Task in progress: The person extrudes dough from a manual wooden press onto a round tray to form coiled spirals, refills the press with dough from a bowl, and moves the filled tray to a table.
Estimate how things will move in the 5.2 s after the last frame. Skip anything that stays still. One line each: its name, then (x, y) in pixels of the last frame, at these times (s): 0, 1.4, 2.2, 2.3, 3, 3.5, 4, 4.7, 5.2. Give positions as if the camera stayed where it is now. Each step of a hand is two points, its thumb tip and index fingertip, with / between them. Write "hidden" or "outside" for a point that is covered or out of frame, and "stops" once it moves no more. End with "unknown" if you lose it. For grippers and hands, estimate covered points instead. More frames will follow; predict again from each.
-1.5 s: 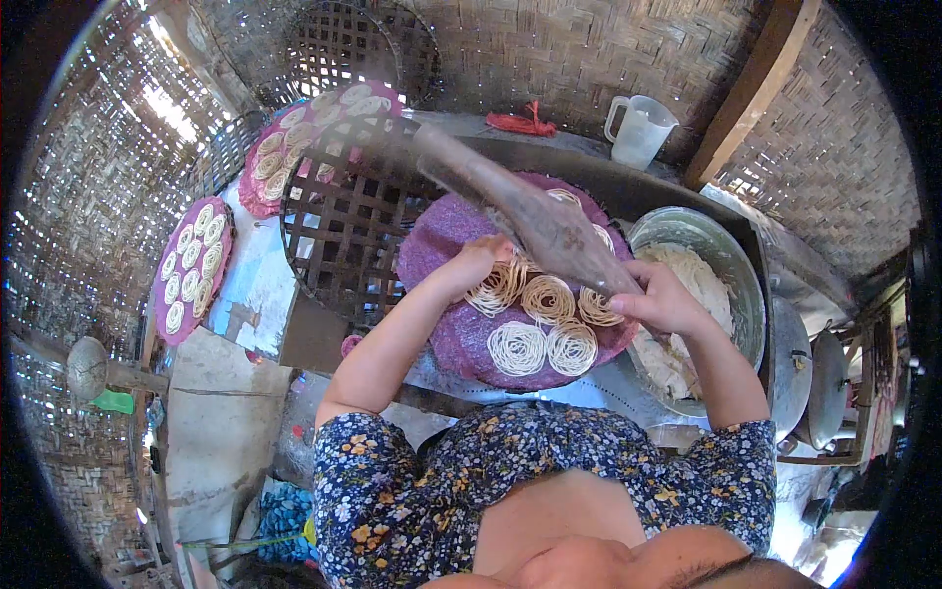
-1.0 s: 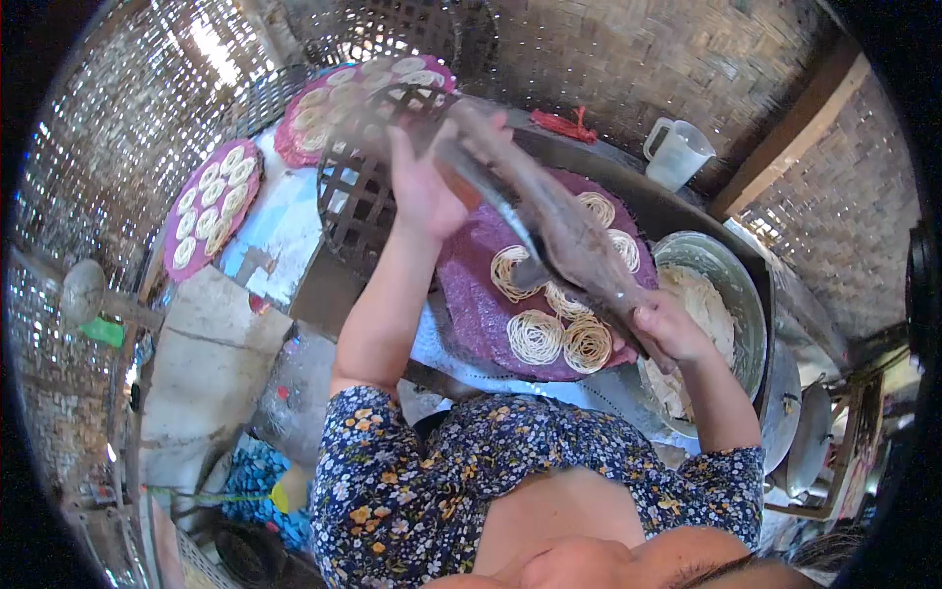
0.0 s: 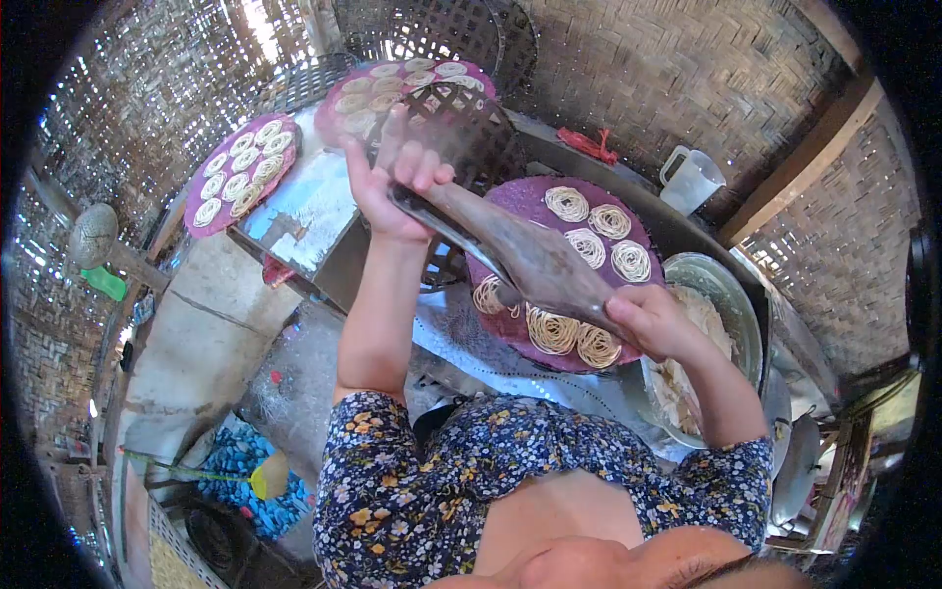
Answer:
wooden press plunger: (537, 265) (559, 269) (630, 228) (630, 221) (781, 402) (791, 415) (738, 339) (689, 359) (688, 370)
wooden press base with metal cylinder: (497, 274) (508, 253) (601, 206) (600, 202) (698, 352) (703, 323) (702, 278) (655, 295) (650, 309)
wooden spatula: hidden hidden hidden hidden hidden (754, 423) (686, 390) (696, 418) (703, 432)
left hand: (342, 141)/(402, 105) (532, 247)/(536, 249) (502, 255)/(499, 210) (536, 251)/(538, 201) (680, 339)/(686, 325) (707, 357)/(724, 335) (713, 306)/(719, 272) (666, 338)/(665, 291) (664, 355)/(669, 309)
right hand: (607, 300)/(601, 314) (614, 342)/(616, 324) (658, 321)/(648, 306) (655, 322)/(642, 310) (755, 384)/(790, 361) (823, 440)/(832, 442) (683, 404)/(685, 407) (698, 430)/(699, 428) (696, 429)/(696, 436)

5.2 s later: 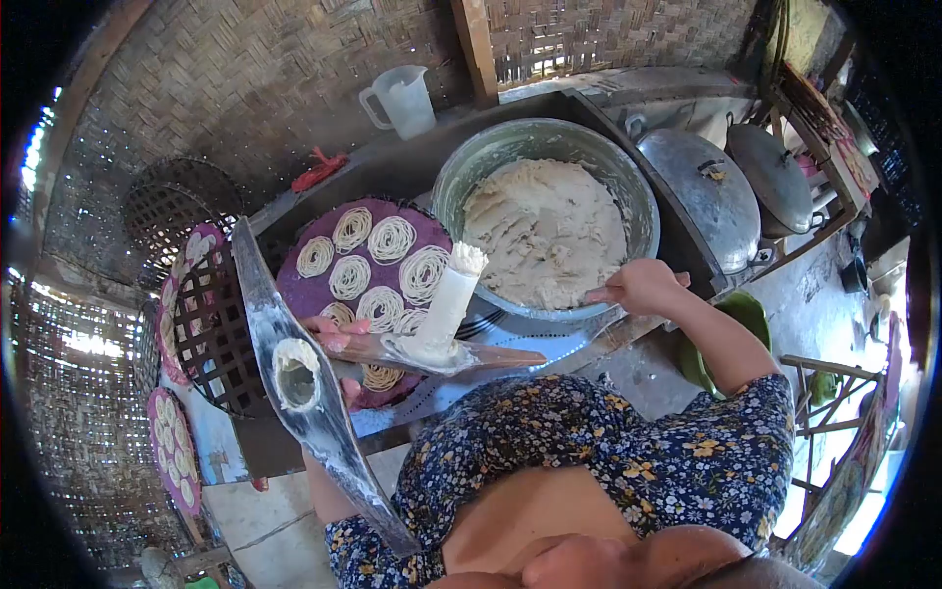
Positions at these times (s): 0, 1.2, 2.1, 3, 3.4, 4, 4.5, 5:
wooden press plunger: (433, 346) (513, 303) (501, 284) (493, 288) (473, 338) (491, 307) (491, 304) (452, 308)
wooden press base with metal cylinder: (299, 378) (468, 274) (461, 255) (438, 243) (466, 248) (408, 207) (400, 209) (248, 278)
wooden spatula: (618, 292) (591, 203) (581, 196) (563, 183) (572, 186) (524, 233) (524, 246) (574, 257)
left hand: (370, 380)/(337, 337) (486, 281)/(466, 243) (471, 257)/(458, 227) (452, 253)/(435, 224) (471, 259)/(454, 236) (435, 212)/(436, 198) (408, 206)/(416, 200) (304, 299)/(300, 244)
right hand: (608, 295)/(620, 295) (641, 227)/(619, 188) (619, 234)/(612, 213) (618, 221)/(622, 187) (535, 261)/(534, 247) (543, 274)/(555, 251) (547, 284)/(557, 264) (557, 277)/(483, 275)

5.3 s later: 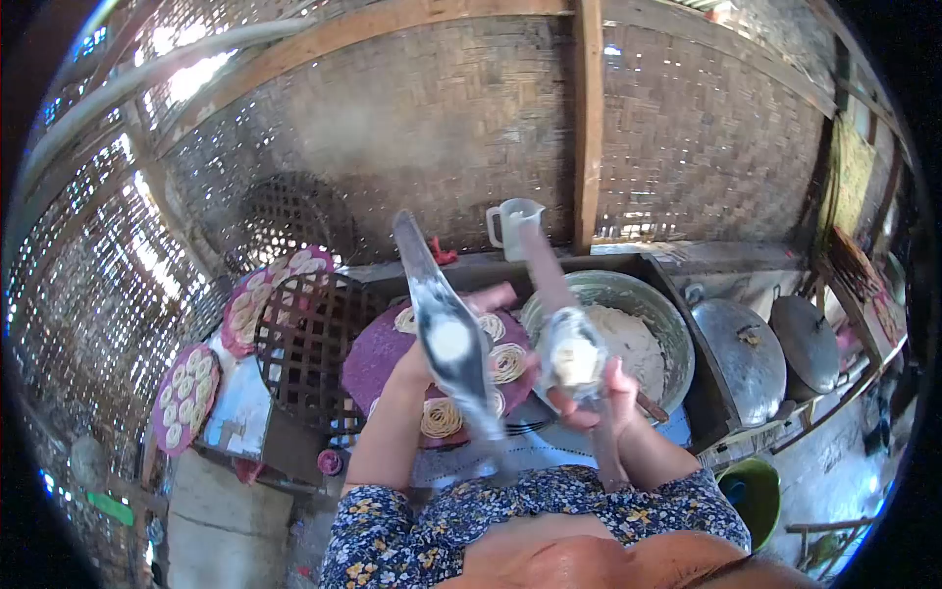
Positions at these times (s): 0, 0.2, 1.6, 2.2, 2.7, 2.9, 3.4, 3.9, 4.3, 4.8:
wooden press plunger: (574, 358) (581, 334) (311, 441) (285, 475) (375, 332) (378, 311) (376, 329) (355, 336) (356, 346) (346, 358)
wooden press base with metal cylinder: (449, 339) (471, 353) (333, 424) (301, 450) (356, 370) (359, 355) (367, 366) (347, 362) (340, 366) (330, 377)
round purple tray of dough spirals: (434, 371) (434, 371) (449, 371) (462, 380) (443, 386) stops
left hand: (490, 365)/(495, 295) (496, 378)/(494, 335) (325, 406)/(343, 397) (295, 444)/(311, 423) (386, 381)/(368, 350) (310, 343)/(323, 275) (280, 315)/(295, 292) (253, 332)/(272, 317) (246, 341)/(263, 328) (231, 345)/(247, 336)
right hand: (620, 357)/(554, 342) (594, 356)/(584, 299) (555, 373)/(545, 375) (552, 325)/(533, 344) (453, 364)/(434, 372) (479, 373)/(447, 399) (448, 346)/(444, 372) (442, 364)/(437, 356) (467, 382)/(462, 369) (465, 401)/(451, 375)

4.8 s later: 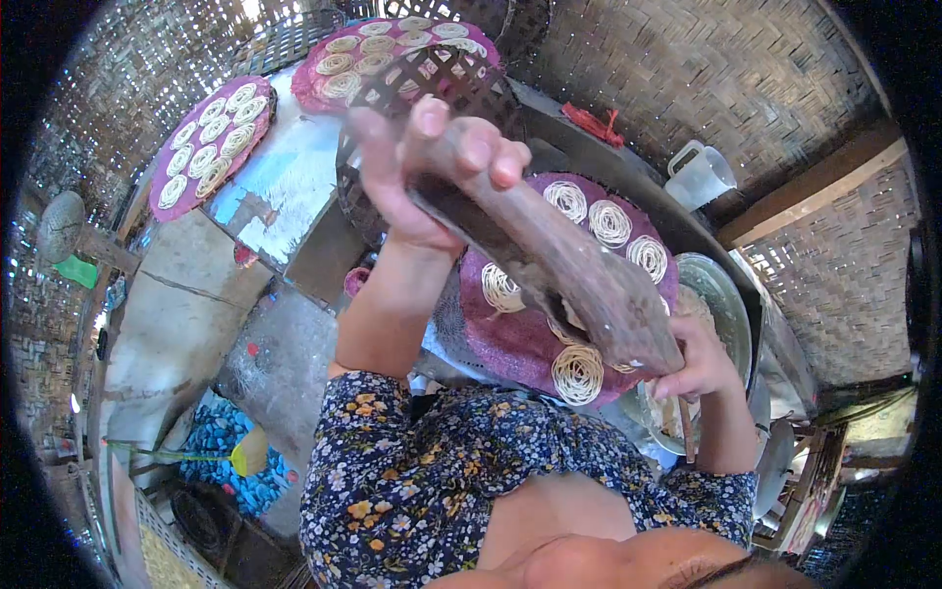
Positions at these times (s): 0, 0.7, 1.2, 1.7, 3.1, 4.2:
wooden press plunger: (581, 272) (594, 266) (649, 247) (625, 288) (576, 330) (620, 278)
wooden press base with metal cylinder: (530, 280) (549, 248) (615, 236) (582, 322) (541, 341) (605, 265)
left hand: (351, 120)/(420, 129) (555, 250)/(563, 254) (513, 281)/(526, 240) (442, 105)/(556, 87) (368, 152)/(498, 116) (546, 292)/(545, 291)
right hand: (654, 401)/(631, 334) (649, 382)/(637, 325) (671, 359)/(651, 314) (685, 378)/(622, 399) (640, 415)/(626, 371) (655, 373)/(642, 355)

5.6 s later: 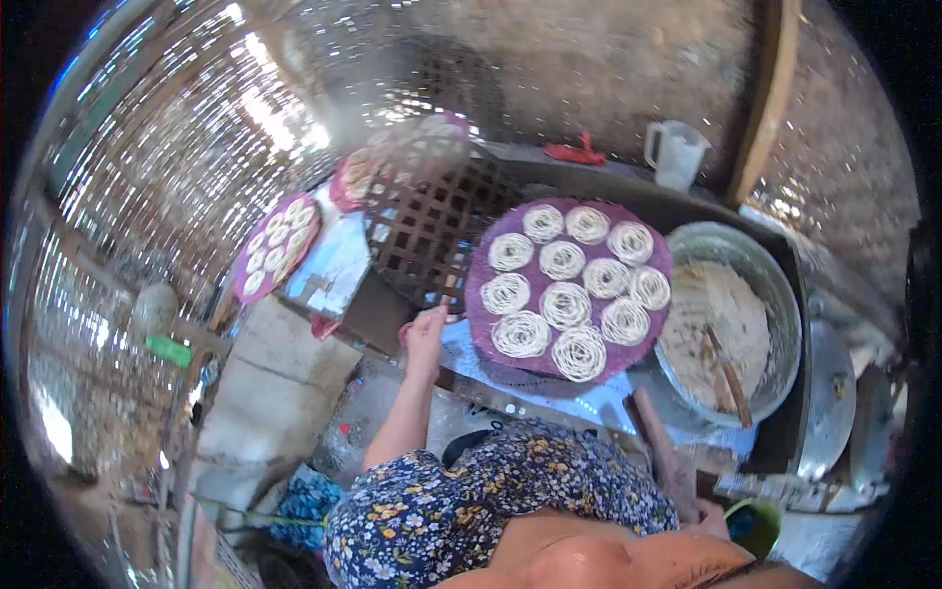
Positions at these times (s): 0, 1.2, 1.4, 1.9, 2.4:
wooden press plunger: (670, 464) (598, 405) (601, 409) stops
dark bamboo lattice tray: (439, 224) (439, 224) (439, 224) (439, 224) (381, 216)
left hand: (443, 311)/(448, 310) (457, 336)/(451, 327) (453, 336)/(447, 325) (439, 298)/(440, 288) (358, 231)/(349, 218)
right hand: (680, 527)/(685, 507) (634, 436)/(646, 408) (636, 422)/(644, 399) (653, 371)/(651, 362) (641, 362)/(627, 350)

